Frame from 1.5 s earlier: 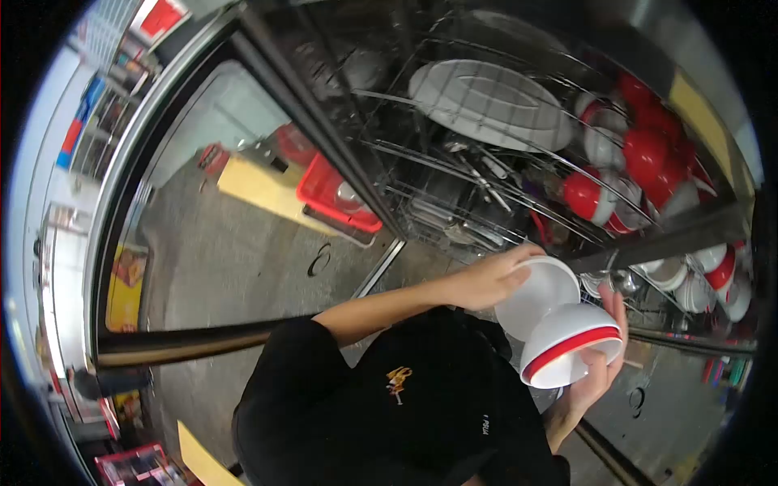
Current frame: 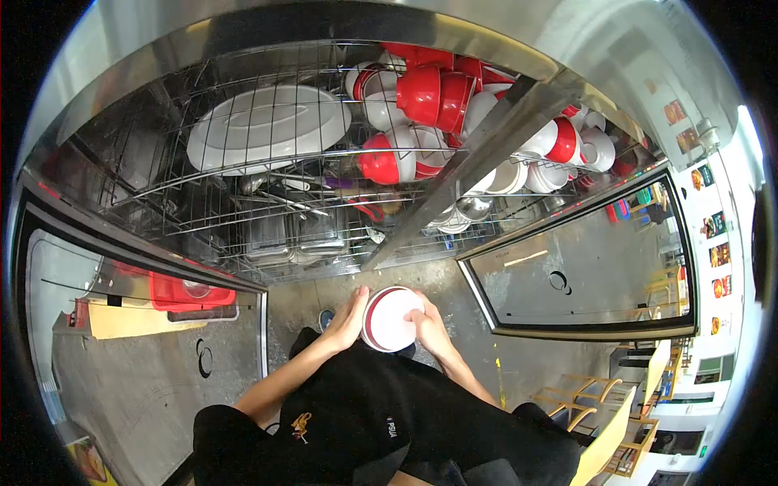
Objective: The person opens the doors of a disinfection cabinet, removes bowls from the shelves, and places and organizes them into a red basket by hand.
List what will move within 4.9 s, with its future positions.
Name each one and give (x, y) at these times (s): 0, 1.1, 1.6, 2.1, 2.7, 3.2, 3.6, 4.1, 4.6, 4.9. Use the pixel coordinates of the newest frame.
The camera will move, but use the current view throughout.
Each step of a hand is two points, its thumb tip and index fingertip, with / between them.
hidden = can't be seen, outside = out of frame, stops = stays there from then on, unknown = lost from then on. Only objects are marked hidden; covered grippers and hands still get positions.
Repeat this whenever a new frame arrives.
stack of white bowls with one red bowl: (391, 320) (440, 323) (418, 316) (409, 308) (416, 316) (437, 318) (398, 356) outside outside outside
short stack of red and white bowls: (387, 158) (401, 157) (356, 154) (338, 172) (314, 164) (272, 188) (273, 335) hidden hidden hidden
left hand: (360, 289)/(372, 293) (412, 184)/(411, 120) (370, 186)/(355, 124) (343, 168)/(330, 145) (297, 162)/(300, 169) (259, 194)/(264, 199) (262, 362)/(264, 346) outside outside outside
right hand: (410, 316)/(404, 290) (451, 333)/(450, 313) (431, 324)/(428, 304) (421, 315)/(417, 295) (428, 325)/(425, 306) (451, 327)/(445, 305) (415, 355)/(394, 332) outside outside outside

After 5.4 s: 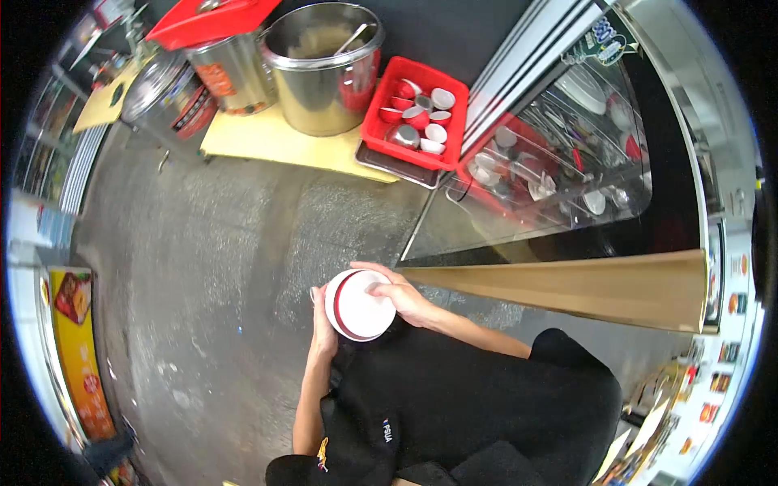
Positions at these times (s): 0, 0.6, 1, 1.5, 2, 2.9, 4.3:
stack of white bowls with one red bowl: (360, 304) (330, 193) (379, 139) (403, 117) (390, 121) (395, 117) (398, 108)
left hand: (313, 289)/(340, 282) (310, 158)/(311, 161) (367, 123)/(363, 110) (400, 99)/(381, 109) (351, 127)/(335, 132) (315, 147)/(305, 163) (300, 150)/(291, 164)
right hand: (373, 295)/(354, 267) (333, 183)/(329, 176) (390, 133)/(378, 131) (412, 114)/(400, 116) (397, 114)/(390, 123) (399, 108)/(396, 123) (396, 123)/(411, 120)

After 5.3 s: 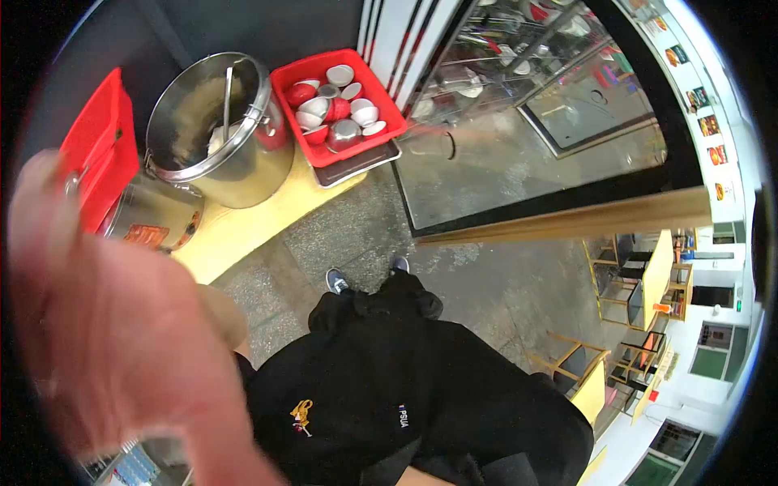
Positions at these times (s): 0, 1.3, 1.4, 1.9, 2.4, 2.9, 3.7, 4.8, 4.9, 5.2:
left hand: (65, 222)/(52, 165) (715, 247)/(718, 216) (719, 218)/(717, 189) (682, 114)/(672, 98) (607, 75)/(602, 70) outside (565, 3)/outside outside outside outside
right hand: (440, 329)/(442, 327) (542, 311)/(538, 312) (548, 307)/(544, 307) (561, 251)/(558, 253) (580, 204)/(580, 205) (572, 151)/(569, 153) (587, 43)/(583, 42) (582, 6)/(579, 6) (583, 5)/(579, 3) (581, 1)/outside

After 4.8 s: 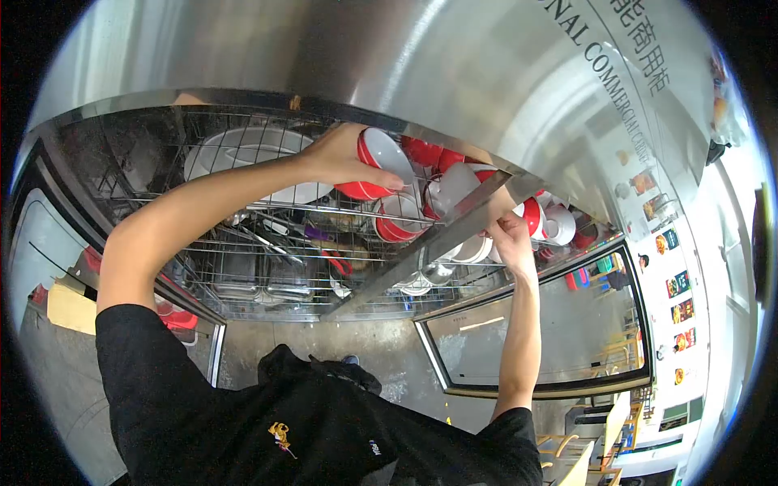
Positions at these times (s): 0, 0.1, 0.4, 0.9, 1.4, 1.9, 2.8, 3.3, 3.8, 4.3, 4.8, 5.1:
stack of red bowls: (374, 165) (369, 162) (370, 166) (361, 155) (403, 156) (413, 167) (391, 161) (371, 166) (401, 284) (404, 343) (399, 344) (397, 353)
white bowl: (457, 188) (457, 188) (454, 178) (435, 177) (408, 183) (407, 194) (384, 189) hidden hidden hidden hidden hidden
left hand: (394, 187)/(388, 148) (389, 186)/(385, 147) (376, 193)/(374, 146) (380, 155)/(374, 136) (416, 134)/(399, 109) (428, 179)/(419, 127) (400, 182)/(404, 152) (380, 203)/(359, 133) (385, 352)/(381, 261) (408, 383)/(400, 307) (394, 370)/(402, 306) (390, 379)/(411, 320)
right hand: (489, 221)/(483, 221) (493, 219)/(487, 212) (481, 210)/(483, 183) (465, 215)/(466, 195) (438, 212)/(433, 197) (472, 185)/(466, 170) (406, 156)/(423, 142) (408, 179)/(383, 165) (441, 279)/(421, 256) (416, 355)/(398, 336) (405, 360)/(390, 337) (411, 349)/(398, 317)

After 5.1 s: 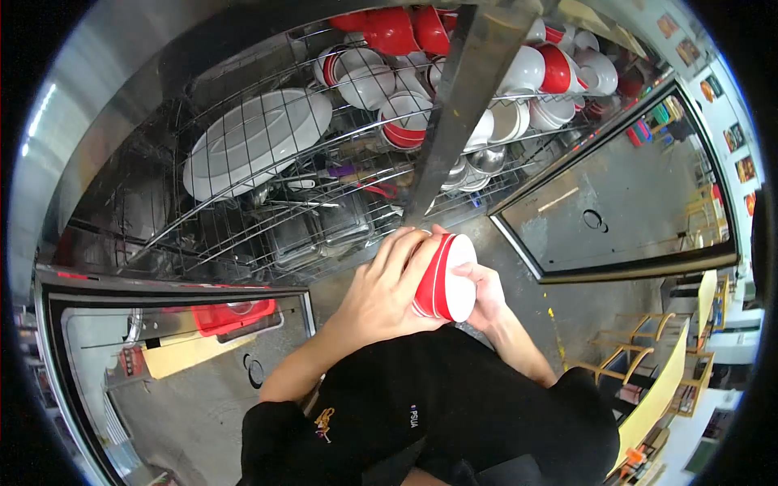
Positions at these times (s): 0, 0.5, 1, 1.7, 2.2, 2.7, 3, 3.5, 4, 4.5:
stack of red bowls: (442, 278) (452, 286) (492, 259) (551, 244) (540, 242) (512, 251) (480, 261) (494, 252) (486, 271) (420, 401)
white bowl: hidden hidden (461, 250) (530, 234) (517, 234) (483, 252) (450, 266) (467, 263) (461, 291) (405, 424)
stack of alternating red and white bowls: hidden hidden hidden (385, 29) (387, 31) (290, 53) (285, 75) (273, 100) (271, 251) (368, 470)
left hand: (440, 314)/(439, 238) (453, 322)/(454, 244) (397, 88)/(394, 75) (359, 18)/(360, 14) (360, 20)/(366, 16) (262, 26)/(289, 32) (267, 62)/(279, 74) (268, 82)/(259, 102) (244, 274)/(249, 240) (367, 483)/(356, 469)
right hand: (458, 269)/(436, 232) (452, 279)/(429, 270) (508, 254)/(485, 235) (565, 241)/(550, 230) (556, 240)/(539, 229) (526, 246)/(513, 237) (496, 254)/(480, 248) (510, 244)/(485, 240) (500, 260)/(473, 262) (425, 395)/(401, 392)

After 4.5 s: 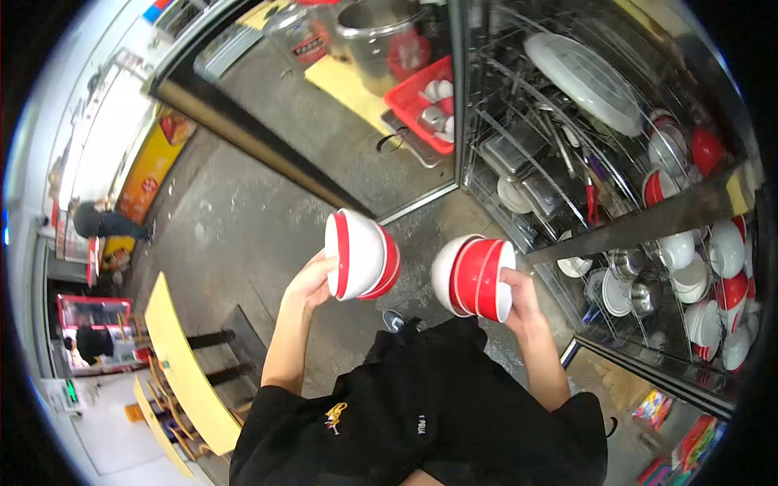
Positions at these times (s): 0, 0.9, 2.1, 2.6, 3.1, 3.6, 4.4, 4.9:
stack of red bowls: (478, 278) (230, 209) (317, 90) (407, 95) (413, 106) (414, 116) (416, 93) (419, 98)
white bowl: (444, 273) (213, 217) (311, 83) hidden hidden hidden hidden hidden
stack of alternating red and white bowls: (360, 255) (212, 234) (280, 68) (330, 43) (344, 43) (347, 48) (359, 59) (350, 60)
left hand: (345, 256)/(354, 244) (203, 231)/(212, 226) (278, 61)/(289, 66) (331, 36)/(337, 43) (344, 38)/(348, 43) (348, 42)/(350, 48) (361, 52)/(364, 60) (353, 55)/(352, 62)
right hand: (495, 276)/(477, 259) (231, 204)/(229, 207) (313, 84)/(321, 88) (408, 92)/(412, 97) (421, 101)/(422, 111) (411, 117)/(418, 118) (402, 98)/(421, 98) (414, 94)/(438, 97)

